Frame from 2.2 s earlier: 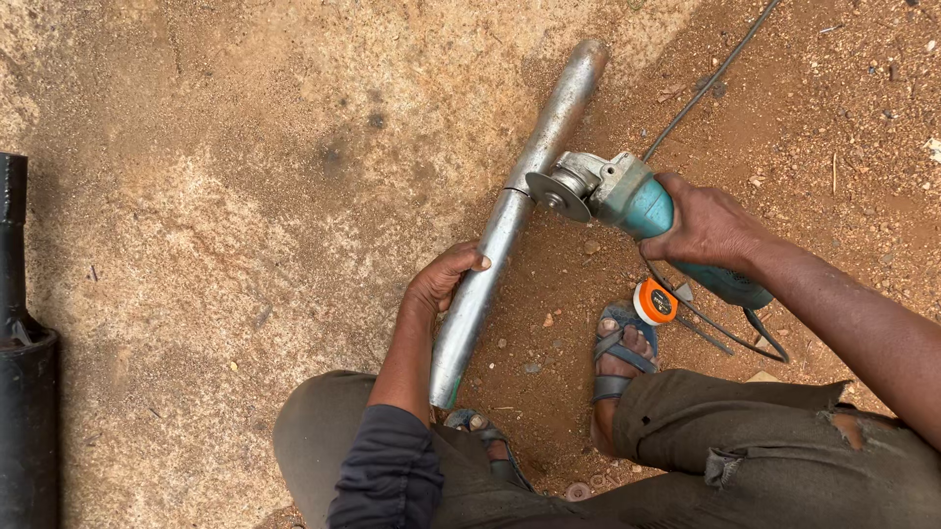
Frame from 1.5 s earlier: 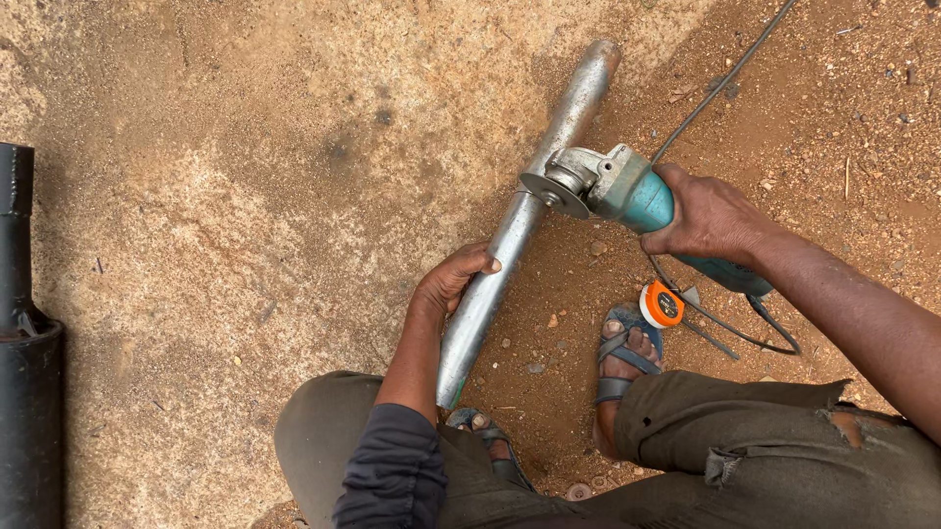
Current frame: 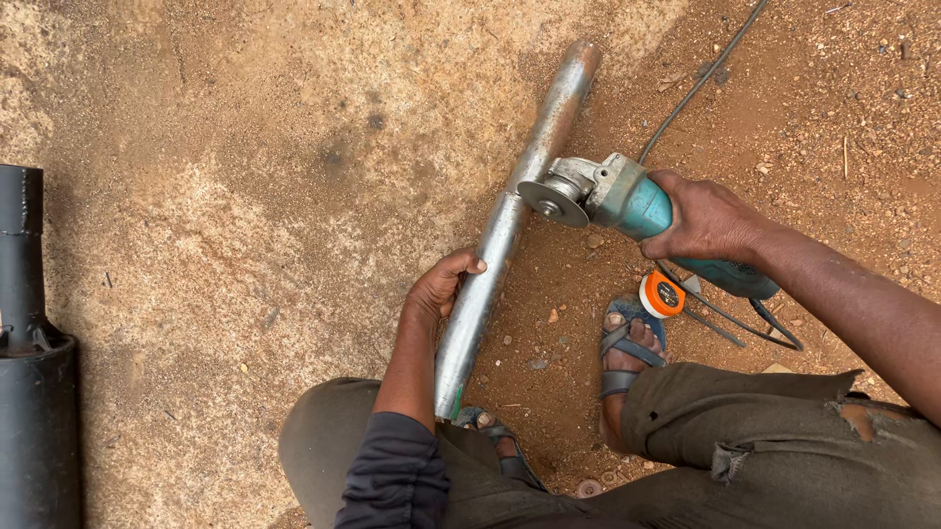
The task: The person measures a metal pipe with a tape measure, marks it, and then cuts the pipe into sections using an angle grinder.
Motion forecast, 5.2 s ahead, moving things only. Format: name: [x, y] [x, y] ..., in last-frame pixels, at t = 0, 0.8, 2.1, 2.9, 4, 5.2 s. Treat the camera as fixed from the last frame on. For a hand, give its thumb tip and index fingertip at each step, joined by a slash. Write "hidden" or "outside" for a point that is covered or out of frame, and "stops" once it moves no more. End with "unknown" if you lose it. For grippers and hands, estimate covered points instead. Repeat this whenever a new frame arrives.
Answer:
teal angle grinder: [647, 210] [644, 207] [772, 238] [729, 243] [686, 221] [671, 206]
silver and green metal pipe section: [553, 121] [558, 126] [573, 116] [511, 178] [531, 176] [543, 178]
silver and green metal pipe section: [476, 306] [482, 309] [375, 269] stops
left hand: [482, 265]/[494, 259] [489, 269]/[500, 259] [578, 169]/[543, 135] [494, 167]/[441, 156] [525, 164]/[464, 111] [539, 167]/[475, 119]
right hand: [652, 254]/[647, 187] [648, 250]/[645, 177] [756, 245]/[764, 220] [719, 272]/[749, 210] [674, 256]/[698, 187] [658, 241]/[682, 166]

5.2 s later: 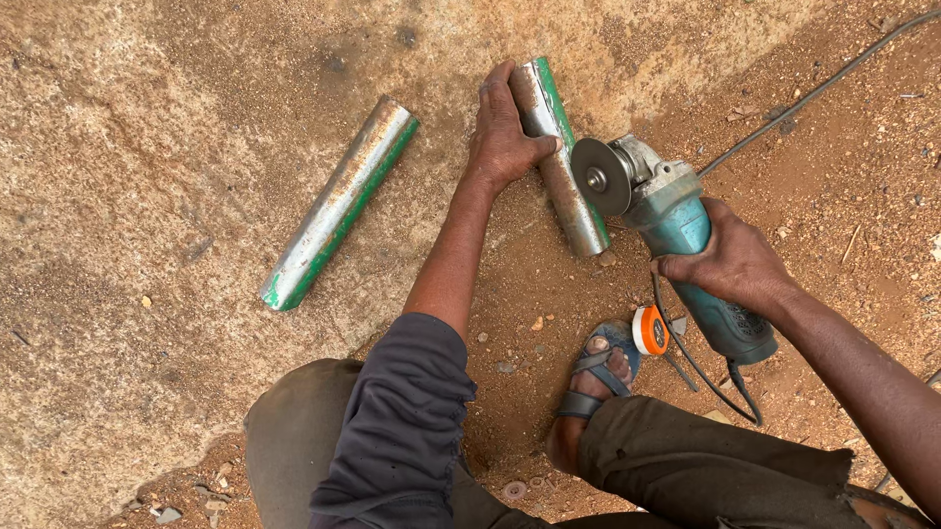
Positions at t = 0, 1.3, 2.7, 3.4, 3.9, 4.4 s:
teal angle grinder: [681, 240] [686, 241] [694, 254] [699, 263] [701, 267] [703, 275]
right hand: [660, 272]/[702, 201] [671, 273]/[710, 202] [679, 285]/[714, 217] [684, 292]/[722, 225] [685, 296]/[724, 231] [688, 305]/[725, 239]

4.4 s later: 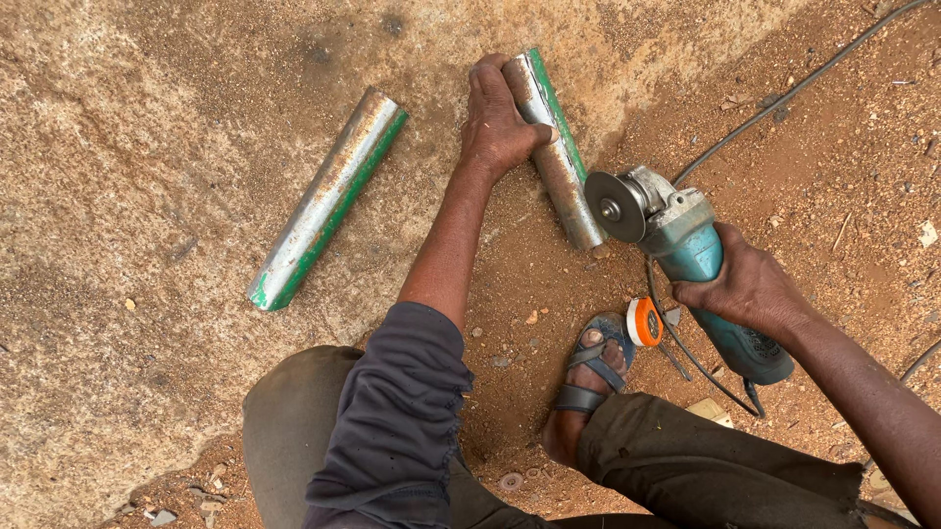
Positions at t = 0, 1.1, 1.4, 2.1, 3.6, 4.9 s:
teal angle grinder: [694, 264] [696, 276] [699, 281] [701, 291] stops
right hand: [679, 294]/[715, 228] [680, 307]/[717, 241] [683, 310]/[718, 248] [685, 323]/[719, 260] [692, 331]/[718, 271] [688, 322]/[715, 264]

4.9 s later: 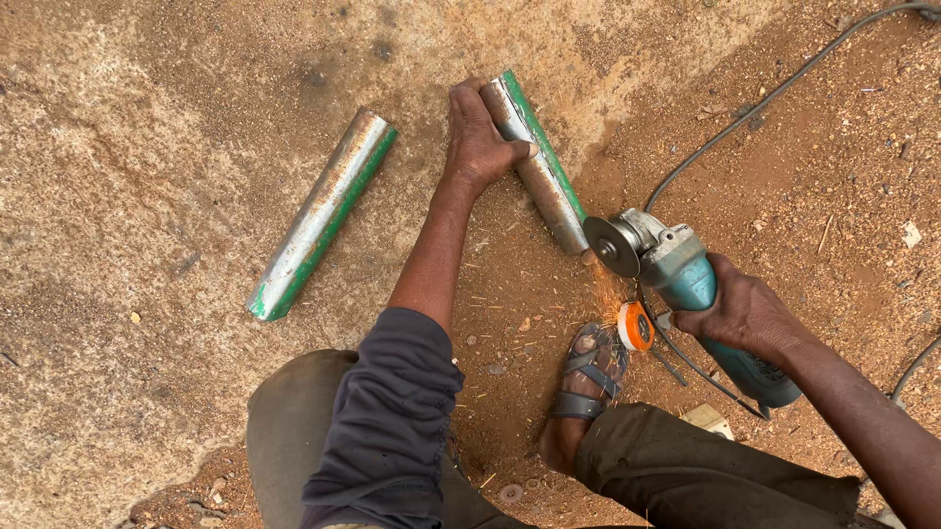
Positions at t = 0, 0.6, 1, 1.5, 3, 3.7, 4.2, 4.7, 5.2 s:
teal angle grinder: [692, 294] [694, 291] [696, 287] [694, 292] [690, 275] [693, 275] [690, 270] [686, 265] [684, 262]
right hand: [677, 321]/[703, 263] [677, 319]/[705, 259] [682, 315]/[706, 257] [679, 322]/[707, 264] [680, 308]/[703, 246] [682, 305]/[705, 246] [681, 303]/[702, 241] [680, 300]/[699, 239] [676, 294]/[697, 235]

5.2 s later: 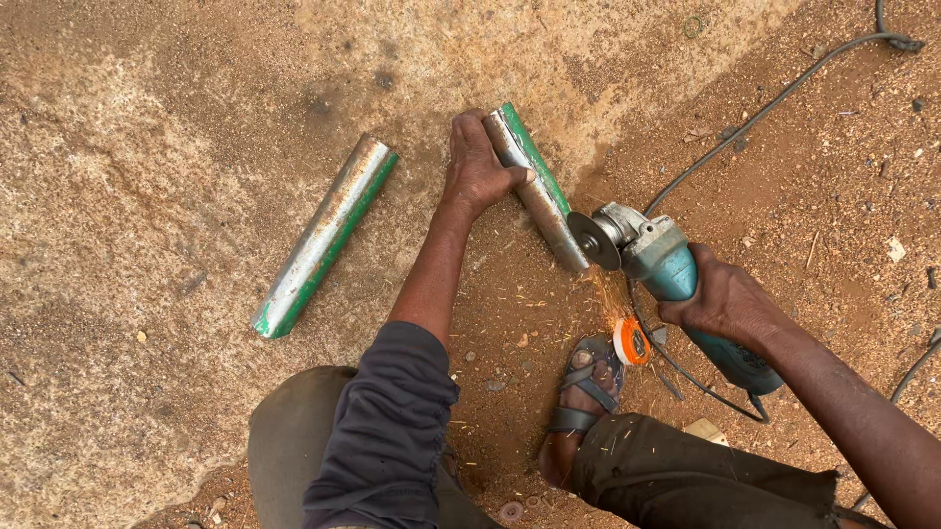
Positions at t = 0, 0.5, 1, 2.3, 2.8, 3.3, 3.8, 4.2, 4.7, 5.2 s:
teal angle grinder: [673, 281] [670, 276] [672, 274] [668, 266] [667, 264] [665, 262] [663, 258] [662, 260] [654, 252] [660, 269]
right hand: [666, 312]/[685, 255] [666, 308]/[683, 251] [667, 305]/[683, 247] [665, 297]/[681, 239] [664, 295]/[681, 237] [661, 294]/[676, 237] [659, 290]/[675, 230] [656, 293]/[672, 231] [647, 285]/[668, 225] [655, 298]/[673, 238]

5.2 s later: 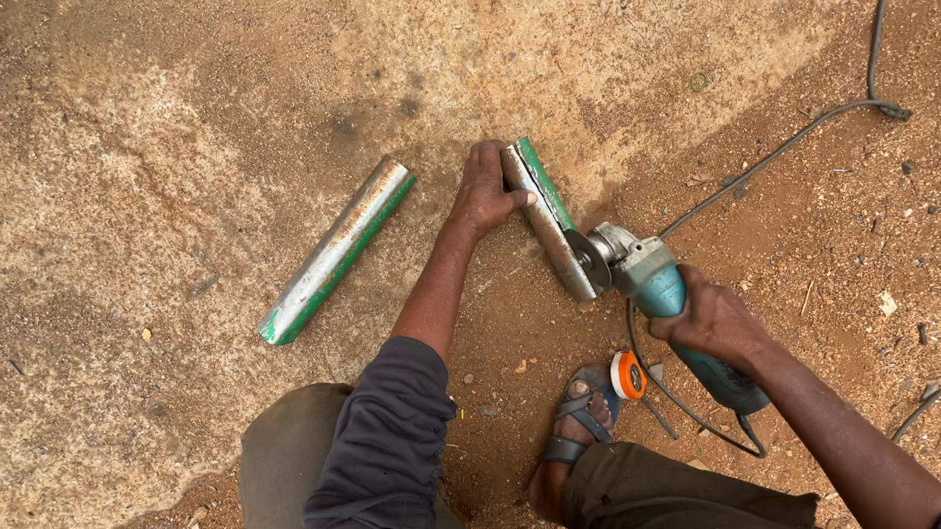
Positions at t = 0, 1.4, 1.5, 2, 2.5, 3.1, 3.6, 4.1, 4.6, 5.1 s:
teal angle grinder: [665, 298] [762, 360] [757, 356] [757, 355] [787, 357] [767, 354] [752, 351] [763, 348] stops
silver and green metal pipe section: [550, 219] [611, 242] [611, 242] [611, 242] [611, 242] [611, 242] [611, 242] [611, 242] [549, 213] [501, 247]
left hand: [536, 198]/[509, 143] [720, 475]/[750, 424] [712, 456]/[744, 421] [706, 479]/[732, 418] [736, 476]/[704, 369] [650, 450]/[651, 390] unknown
right hand: [659, 326]/[677, 269] [737, 357]/[727, 352] [733, 358]/[726, 350] [735, 354]/[727, 351] [753, 359]/[746, 343] [729, 360]/[750, 354] [719, 359]/[751, 367] [656, 320]/[684, 290] [537, 267]/[574, 206] [498, 282]/[516, 222]

